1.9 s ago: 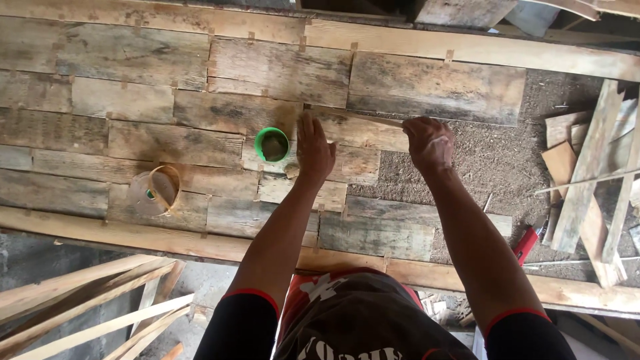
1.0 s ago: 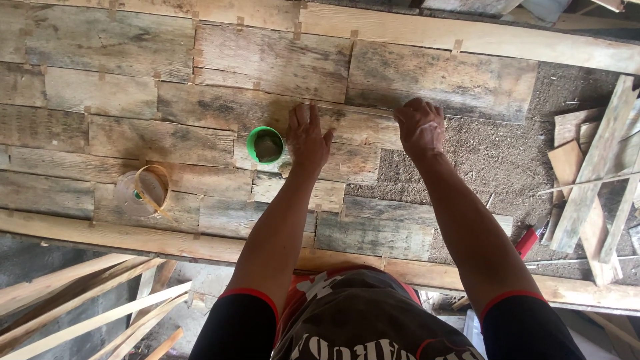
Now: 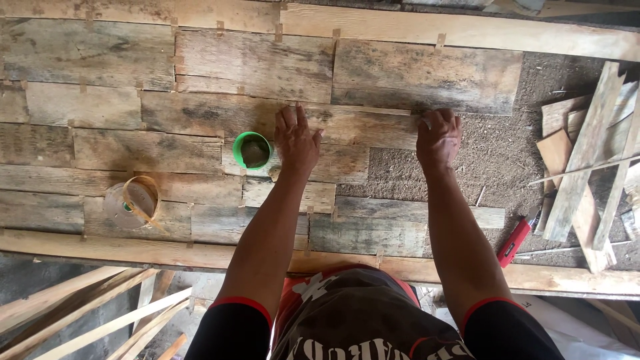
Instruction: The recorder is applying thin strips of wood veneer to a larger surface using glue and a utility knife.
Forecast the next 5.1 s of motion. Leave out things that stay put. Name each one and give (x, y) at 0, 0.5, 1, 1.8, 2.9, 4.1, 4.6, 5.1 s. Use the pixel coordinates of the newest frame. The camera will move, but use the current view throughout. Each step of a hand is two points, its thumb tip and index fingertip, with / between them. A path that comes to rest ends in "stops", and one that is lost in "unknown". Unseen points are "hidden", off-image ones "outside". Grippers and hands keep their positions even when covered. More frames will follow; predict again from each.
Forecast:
light rectangular wood veneer piece: (358, 129) (358, 129) (357, 129) (357, 127) (385, 129) (378, 130) stops
thin narrow veneer strip: (358, 109) (357, 109) (356, 109) (357, 109) (386, 111) (346, 108) stops
left hand: (324, 131)/(295, 102) (324, 132)/(294, 103) (323, 132)/(295, 103) (321, 131)/(308, 100) (320, 132)/(308, 99) (318, 133)/(305, 99) (320, 130)/(305, 99) (319, 129)/(314, 99)
right hand: (421, 119)/(425, 119) (413, 122)/(423, 119) (404, 110)/(406, 112) (403, 108)/(404, 111) (335, 134)/(341, 102) (323, 133)/(326, 98) stops

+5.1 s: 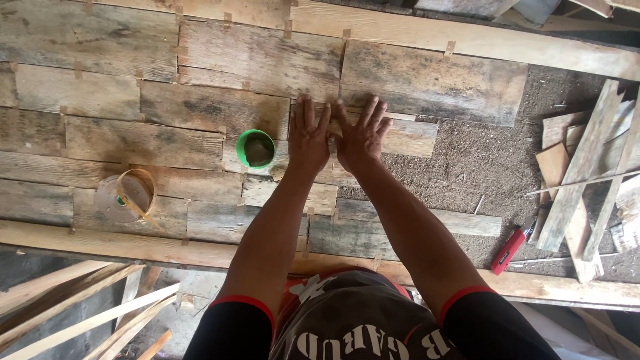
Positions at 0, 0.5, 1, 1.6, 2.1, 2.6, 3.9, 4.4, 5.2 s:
light rectangular wood veneer piece: (392, 136) (392, 136) (394, 136) (368, 131) (362, 137) stops
thin narrow veneer strip: (355, 110) (355, 109) (356, 110) (370, 113) (371, 117) stops
red utility knife: (509, 250) (509, 250) (509, 250) (509, 250) (509, 250) (525, 234) (341, 122) (340, 122) (367, 124)
left hand: (329, 131)/(325, 100) (329, 132)/(326, 99) (328, 133)/(329, 100) (331, 135)/(334, 103) (341, 136)/(336, 103) (345, 137)/(323, 98) (333, 134)/(323, 103) stops
right hand: (332, 136)/(339, 99) (331, 136)/(340, 99) (330, 137)/(340, 100) (375, 137)/(407, 106) (485, 198)/(511, 189) (515, 246)/(521, 252) (349, 128)/(345, 115) (345, 128)/(342, 115) (367, 132)/(370, 116)

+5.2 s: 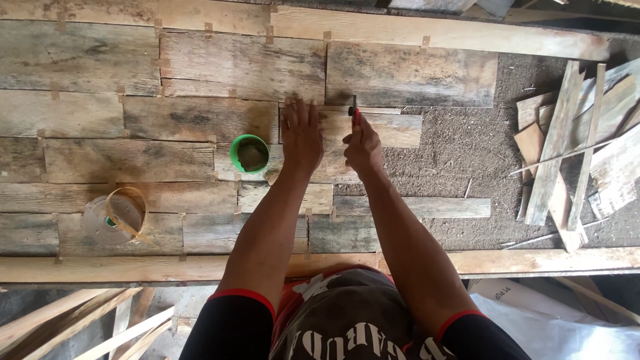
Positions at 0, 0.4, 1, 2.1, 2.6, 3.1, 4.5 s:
red utility knife: (356, 117) (355, 117) (355, 117) (461, 158) (459, 158) (457, 159) (460, 178)
left hand: (322, 130)/(312, 99) (321, 129)/(310, 99) (322, 128)/(310, 98) (329, 128)/(306, 96) (329, 130)/(305, 98) (332, 193)/(311, 164) (260, 237)/(250, 230)
right hand: (357, 124)/(358, 110) (359, 126)/(357, 113) (358, 125)/(360, 112) (451, 165)/(465, 162) (444, 167)/(473, 156) (439, 163)/(467, 154) (318, 179)/(318, 174)

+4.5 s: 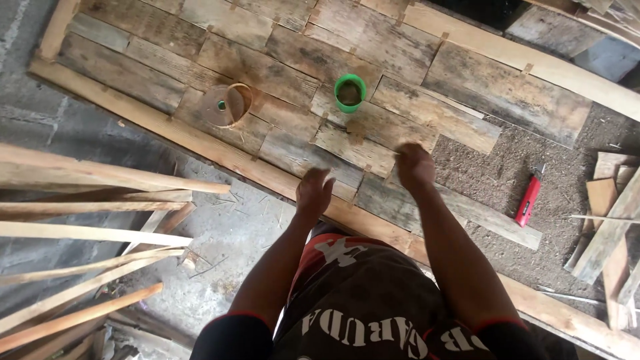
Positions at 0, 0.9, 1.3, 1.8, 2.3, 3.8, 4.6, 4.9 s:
curled length of brown paper tape: (356, 129) (354, 124) (349, 123) (342, 126) stops
left hand: (333, 178)/(328, 169) (294, 182)/(291, 171) (329, 133)/(328, 124) (335, 114)/(337, 117) (335, 109)/(336, 106) (348, 102)/(318, 95) (339, 96)/(336, 84) (338, 97)/(335, 80)
right hand: (398, 154)/(399, 151) (359, 130)/(359, 128) (351, 131)/(354, 131) (347, 119)/(347, 116) (341, 111)/(341, 110) (359, 110)/(369, 102) (357, 100)/(367, 92) (360, 100)/(363, 90)

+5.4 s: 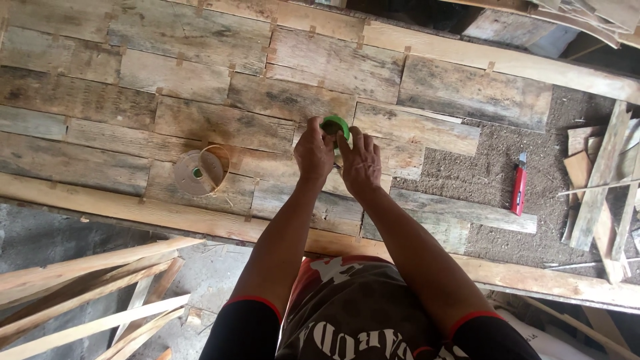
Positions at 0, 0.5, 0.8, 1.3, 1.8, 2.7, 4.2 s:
small piece of brown paper tape: (333, 140) (351, 144) (379, 150) (425, 136) (415, 120) (400, 114) (396, 113)
left hand: (328, 133)/(321, 116) (344, 144)/(334, 133) (373, 149)/(366, 139) (388, 148)/(386, 124) (397, 142)/(393, 112) (395, 139)/(390, 111) (393, 139)/(398, 114)
right hand: (345, 163)/(340, 131) (358, 142)/(357, 139) (384, 146)/(382, 148) (423, 135)/(422, 137) (410, 119)/(412, 123) (398, 113)/(400, 113) (397, 107)/(404, 110)

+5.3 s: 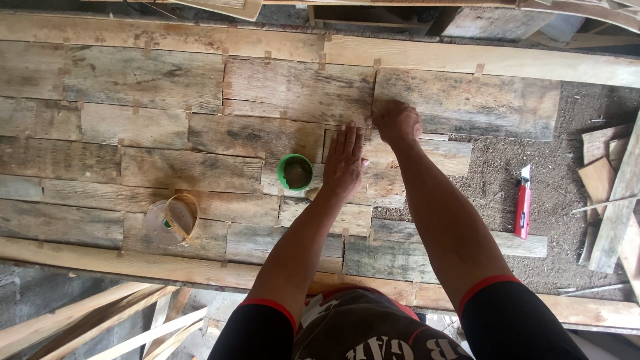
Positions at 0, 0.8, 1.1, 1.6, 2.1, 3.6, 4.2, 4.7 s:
thin narrow veneer strip: (428, 136) (428, 136) (405, 135) (401, 136) (401, 136) (428, 137) stops
right hand: (366, 120)/(382, 121) (390, 122)/(392, 119) (451, 134)/(454, 139) (439, 135)/(450, 141) (440, 134)/(446, 142) (368, 131)/(389, 116) (365, 136)/(392, 115) (366, 128)/(388, 116)

